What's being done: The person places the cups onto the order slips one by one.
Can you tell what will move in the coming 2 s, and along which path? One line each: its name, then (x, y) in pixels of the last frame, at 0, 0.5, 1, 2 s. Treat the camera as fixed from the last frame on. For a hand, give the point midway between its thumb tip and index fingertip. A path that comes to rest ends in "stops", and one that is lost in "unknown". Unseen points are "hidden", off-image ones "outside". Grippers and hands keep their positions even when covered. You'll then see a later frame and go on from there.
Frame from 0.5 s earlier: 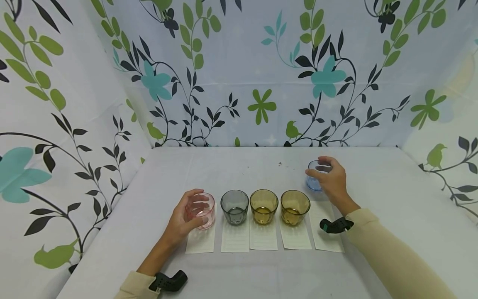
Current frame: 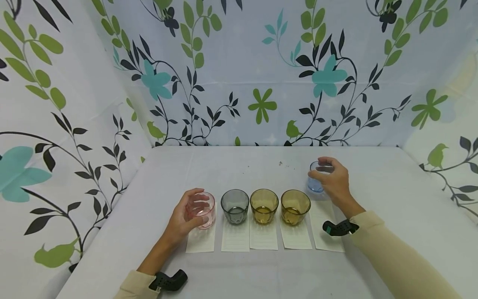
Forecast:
blue glass cup: (319, 178) (319, 181) (322, 187) (326, 202)
right hand: (310, 166) (309, 171) (311, 177) (314, 192)

